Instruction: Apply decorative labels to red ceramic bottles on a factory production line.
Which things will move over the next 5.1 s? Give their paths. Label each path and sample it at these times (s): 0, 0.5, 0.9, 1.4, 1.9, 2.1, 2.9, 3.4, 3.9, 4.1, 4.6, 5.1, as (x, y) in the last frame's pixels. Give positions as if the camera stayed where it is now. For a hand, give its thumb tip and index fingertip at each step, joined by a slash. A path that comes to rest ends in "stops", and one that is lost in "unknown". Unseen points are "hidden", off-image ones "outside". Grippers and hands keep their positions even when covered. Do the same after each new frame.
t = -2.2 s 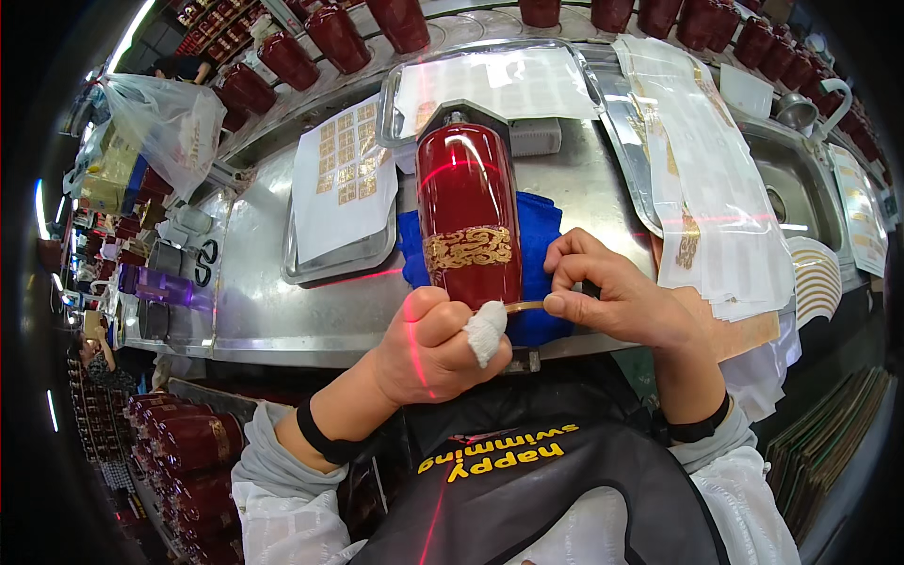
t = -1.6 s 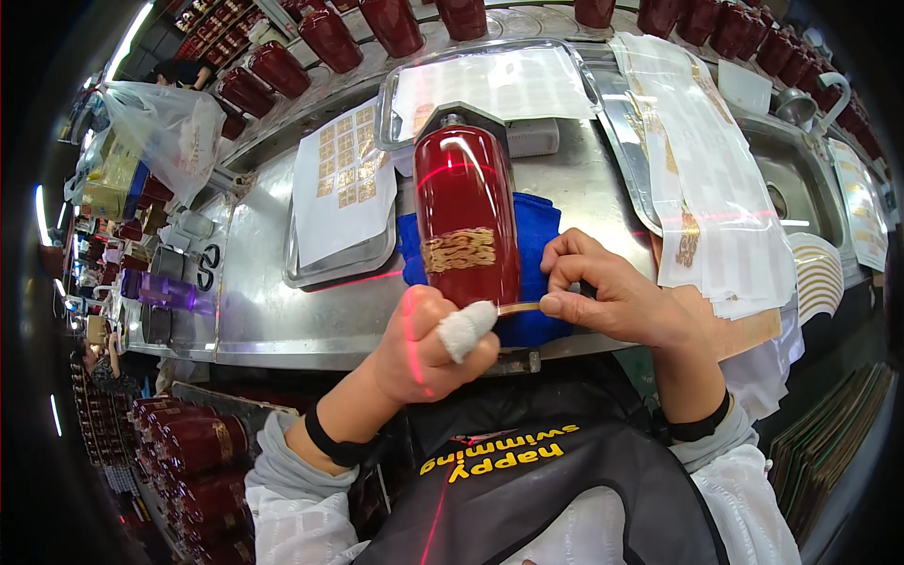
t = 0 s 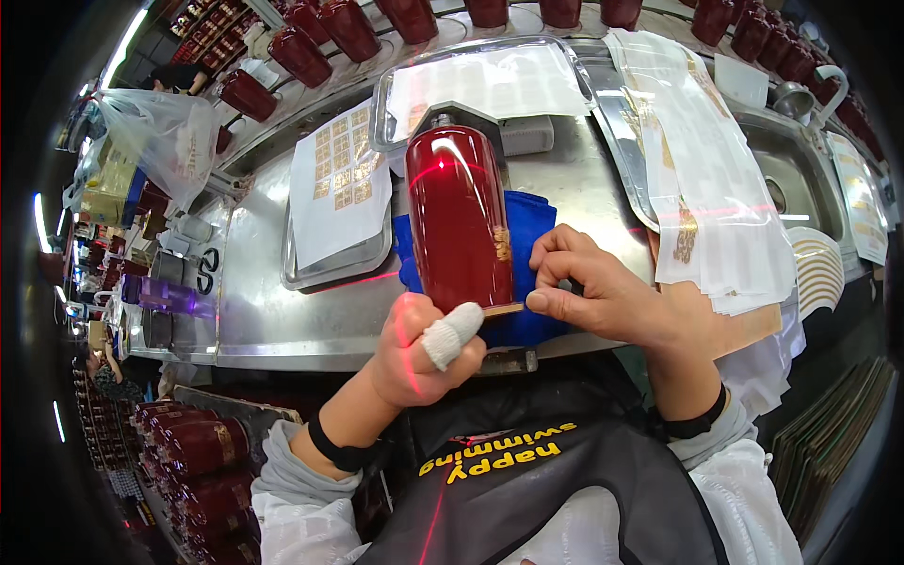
green scraper with black grip: hidden hidden hidden (584, 296) (561, 326) (550, 325) (553, 321) (555, 321) (556, 321) (559, 320) (569, 301) (525, 312)
thin gold strip decal: (503, 308) (512, 304) (497, 309) (485, 312) (482, 313) (476, 313) (472, 315) (471, 314) (470, 314) (471, 315) (473, 312) (475, 308)
left hand: (461, 349)/(474, 347) (478, 342)/(494, 347) (461, 340)/(473, 346) (455, 318)/(449, 301) (472, 322)/(453, 298) (482, 311)/(459, 289) (481, 305)/(441, 271) (487, 305)/(439, 264) (479, 308)/(427, 256) (476, 325)/(437, 286) (482, 338)/(499, 330) (481, 309)/(444, 248)
right hand: (536, 308)/(544, 298) (534, 310)/(548, 298) (535, 309)/(547, 300) (581, 290)/(560, 246) (558, 316)/(535, 287) (550, 314)/(527, 286) (551, 309)/(528, 281) unknown

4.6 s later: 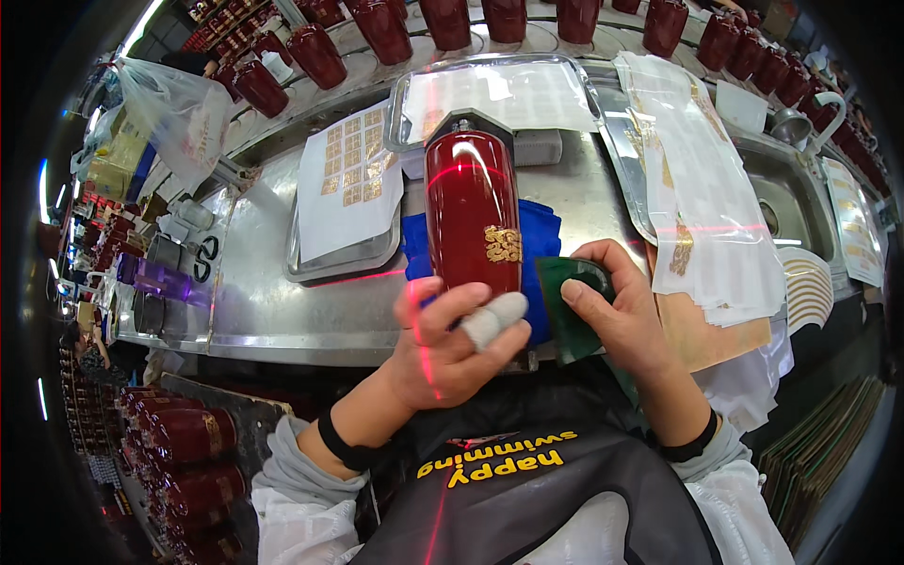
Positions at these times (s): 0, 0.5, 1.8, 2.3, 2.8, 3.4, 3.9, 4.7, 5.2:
green scraper with black grip: (572, 304) (530, 312) (541, 312) (549, 312) (546, 313) (550, 313) (547, 265) (620, 263) (631, 251)
left hand: (486, 337)/(504, 329) (485, 309)/(456, 245) (490, 311)/(422, 232) (477, 318)/(424, 245) (485, 316)/(416, 241) (469, 318)/(437, 261) (493, 322)/(459, 257) (328, 192)/(336, 179) (319, 193)/(295, 192)
right hand: (559, 284)/(564, 264) (522, 293)/(537, 273) (529, 294)/(544, 278) (532, 293)/(547, 279) (532, 294)/(544, 279) (536, 297)/(540, 272) (535, 256)/(540, 228) (618, 249)/(622, 229) (625, 239)/(632, 225)

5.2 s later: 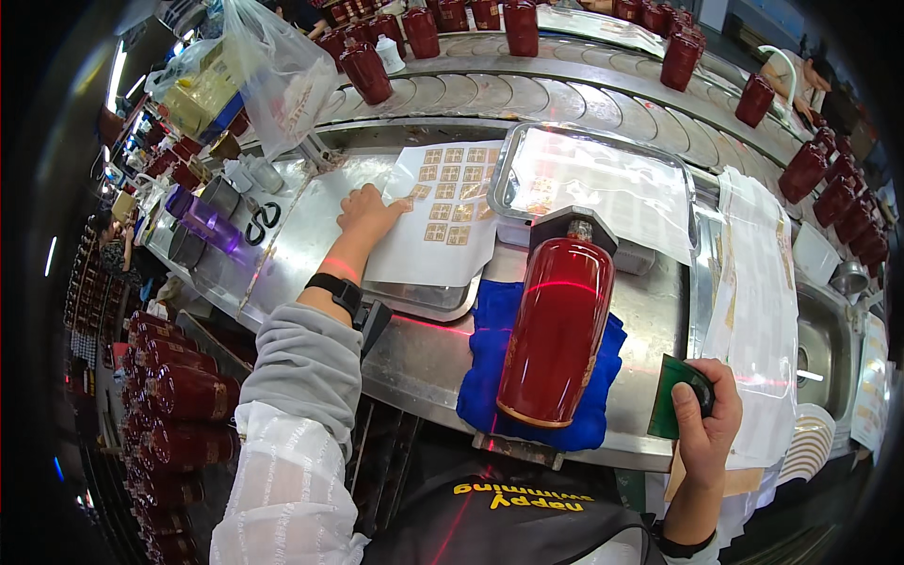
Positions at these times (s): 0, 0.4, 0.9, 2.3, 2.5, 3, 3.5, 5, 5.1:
square gold four-character decal: hidden (399, 205) (386, 202) (701, 284) (596, 325) (576, 310) stops
left hand: (399, 206)/(375, 195) (393, 200)/(374, 198) (381, 197)/(370, 197) (546, 417)/(517, 310) (541, 420)/(517, 306) (565, 293)/(544, 237) (560, 294)/(548, 238) stops
right hand: (679, 386)/(689, 372) (679, 388)/(689, 374) (676, 391)/(686, 377) (711, 286)/(716, 280) (618, 326)/(631, 319) (598, 305)/(612, 293) (578, 355)/(592, 298) stops

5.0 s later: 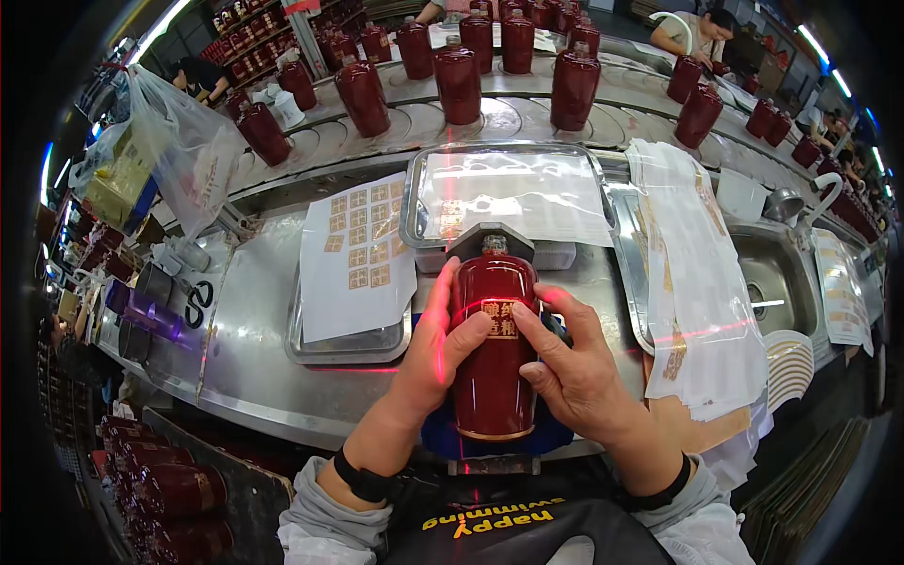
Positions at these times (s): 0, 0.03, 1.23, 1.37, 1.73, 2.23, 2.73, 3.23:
green scraper with black grip: hidden hidden (536, 307) (529, 252) (493, 390) (487, 323) (540, 341) (602, 316)
left hand: (484, 314)/(463, 261) (484, 314)/(463, 261) (490, 318)/(470, 263) (490, 316)/(471, 262) (448, 331)/(447, 284) (447, 342)/(443, 293) (464, 385)/(429, 308) (519, 354)/(523, 294)
right hand: (521, 368)/(517, 311) (521, 368)/(517, 311) (538, 295)/(543, 267) (519, 288)/(523, 262) (485, 394)/(482, 381) (484, 337)/(497, 316) (529, 344)/(533, 323) (592, 314)/(602, 296)

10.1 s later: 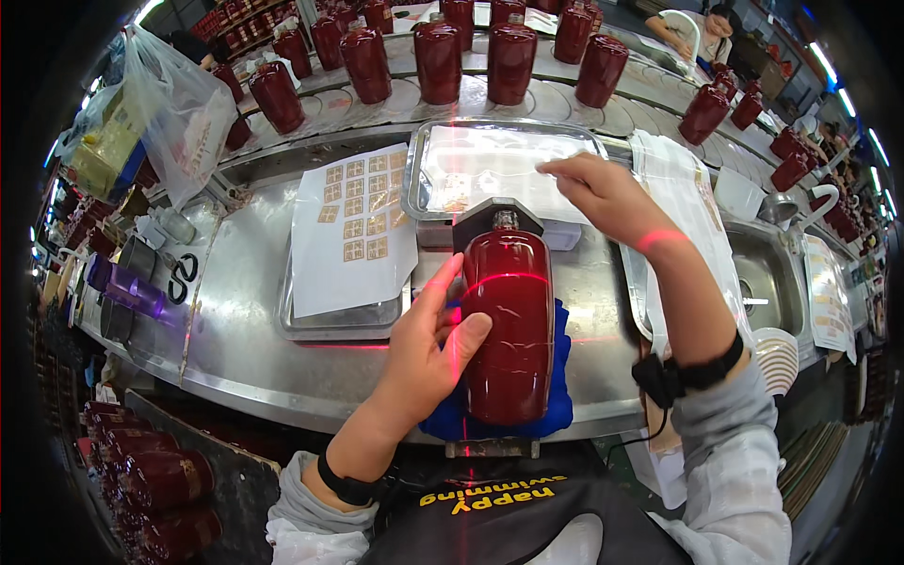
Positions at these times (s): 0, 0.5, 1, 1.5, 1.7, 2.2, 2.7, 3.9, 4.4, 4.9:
green scraper with black grip: hidden hidden hidden (660, 236) hidden hidden hidden hidden hidden (565, 251)
tall gold logo and characters decal: hidden (560, 172) (607, 171) (591, 247) (523, 304) (509, 299) (505, 302) (507, 291) stops
left hand: (485, 313)/(459, 253) (469, 334)/(455, 270) (465, 345)/(451, 273) (501, 420)/(454, 309) (494, 395)/(449, 279) (508, 325)/(456, 243) unknown
right hand: (553, 184)/(533, 174) (593, 184)/(569, 183) (615, 161)/(618, 163) (608, 235)/(618, 231) (531, 276)/(542, 266) (505, 274)/(521, 263) (501, 280)/(514, 264) (522, 310)/(519, 254) (530, 332)/(529, 268) (556, 266)/(563, 222)

